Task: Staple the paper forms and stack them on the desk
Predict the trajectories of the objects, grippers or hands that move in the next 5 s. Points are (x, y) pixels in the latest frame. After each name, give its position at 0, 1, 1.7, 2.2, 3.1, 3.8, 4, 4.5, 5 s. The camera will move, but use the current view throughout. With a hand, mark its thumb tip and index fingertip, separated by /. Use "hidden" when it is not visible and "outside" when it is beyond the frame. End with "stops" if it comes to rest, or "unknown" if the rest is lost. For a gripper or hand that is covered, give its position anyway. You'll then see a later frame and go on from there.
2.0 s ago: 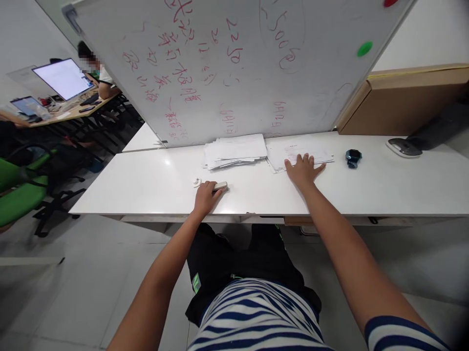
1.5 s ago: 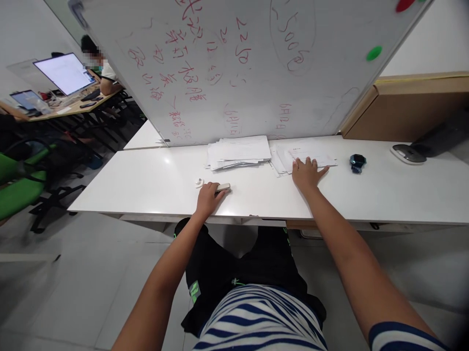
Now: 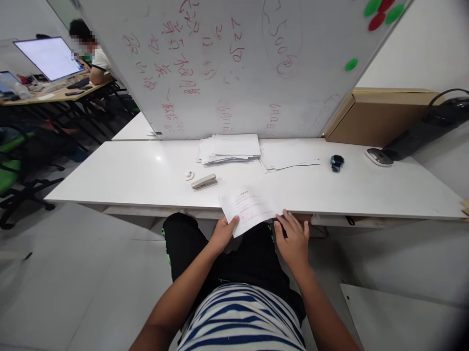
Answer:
beige stapler: (204, 181) (204, 181) (204, 181) (204, 181) (204, 181) (210, 188) (210, 190) hidden hidden
paper form with red stamp: (248, 209) (241, 202) (253, 181) (249, 185) (251, 202) (244, 209) stops
left hand: (239, 215)/(240, 214) (219, 211)/(221, 211) (229, 194)/(233, 191) (229, 188)/(232, 188) (223, 188)/(223, 180) (211, 185)/(215, 184) (211, 180)/(215, 181) (221, 171)/(220, 171) (222, 174)/(215, 165)
right hand: (278, 224)/(274, 215) (272, 219)/(270, 222) (271, 189)/(275, 185) (260, 191)/(262, 189) (266, 214)/(266, 216) (260, 218)/(261, 219) stops

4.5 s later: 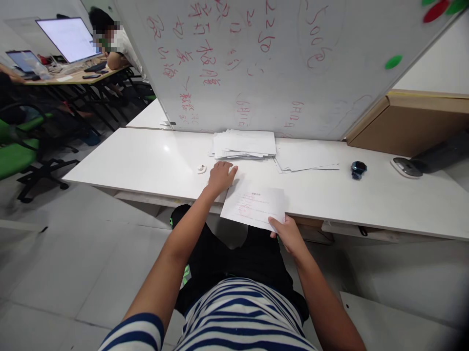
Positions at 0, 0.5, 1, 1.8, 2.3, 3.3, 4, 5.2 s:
paper form with red stamp: (254, 207) (254, 206) (259, 207) (257, 207) (258, 205) (263, 205) (272, 195) (261, 159)
right hand: (269, 218)/(270, 220) (270, 218)/(271, 220) (275, 219)/(276, 221) (273, 220)/(274, 220) (274, 221)/(275, 224) (278, 217)/(280, 222) (290, 206)/(292, 208) (281, 178)/(285, 173)

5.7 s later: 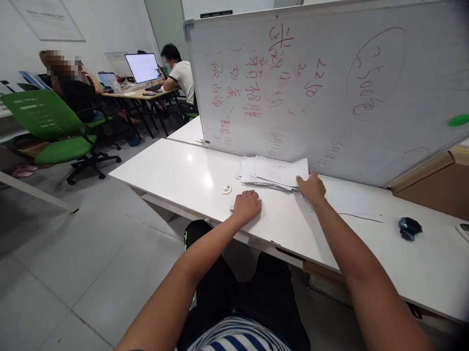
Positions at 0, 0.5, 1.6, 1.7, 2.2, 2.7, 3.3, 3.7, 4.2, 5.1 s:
beige stapler: (236, 207) (236, 207) hidden hidden hidden hidden (236, 208) hidden hidden (249, 209)
printed paper form: (348, 199) (345, 197) (340, 200) (316, 219) (297, 237) (393, 248) (300, 237) (293, 236) (293, 237) (289, 236)
right hand: (298, 175)/(307, 171) (322, 199)/(335, 198) (359, 212)/(343, 205) (348, 226)/(332, 219) (330, 262)/(310, 247) (363, 259)/(380, 248) (285, 255)/(294, 234) (299, 259)/(289, 241) (298, 258)/(288, 241) (294, 259)/(284, 241)

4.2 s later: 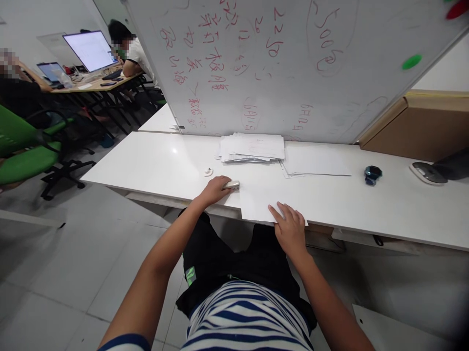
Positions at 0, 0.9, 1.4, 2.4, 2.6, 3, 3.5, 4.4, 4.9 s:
printed paper form: (271, 202) (268, 202) (268, 201) (268, 201) (269, 201) (269, 201) (270, 201) (319, 191) (310, 193)
right hand: (279, 220)/(270, 207) (276, 222)/(266, 208) (276, 221)/(266, 208) (276, 222)/(266, 208) (276, 222)/(266, 208) (277, 222)/(266, 208) (276, 222)/(266, 208) (315, 212)/(315, 203) (307, 207)/(308, 199)

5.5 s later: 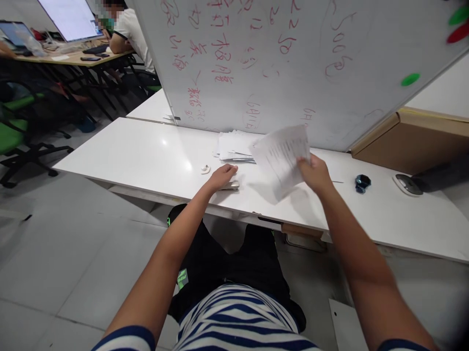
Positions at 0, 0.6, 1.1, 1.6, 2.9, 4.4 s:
printed paper form: (281, 160) (254, 139) (272, 131) (257, 146) (275, 111) (254, 146)
right hand: (297, 159)/(294, 157) (260, 138)/(262, 139) (276, 143)/(271, 147) (251, 154)/(251, 155) (279, 135)/(277, 136) (291, 168)/(303, 163)

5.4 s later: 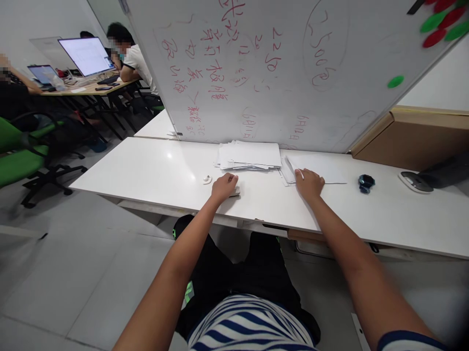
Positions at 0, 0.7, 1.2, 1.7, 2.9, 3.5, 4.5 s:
printed paper form: (314, 170) (305, 164) (308, 176) (280, 208) (311, 212) (300, 212) (265, 217)
right hand: (299, 171)/(298, 171) (313, 166)/(304, 175) (307, 186)/(307, 177) (279, 216)/(280, 204) (312, 226)/(315, 223) (307, 226)/(305, 219) (284, 235)/(268, 218)

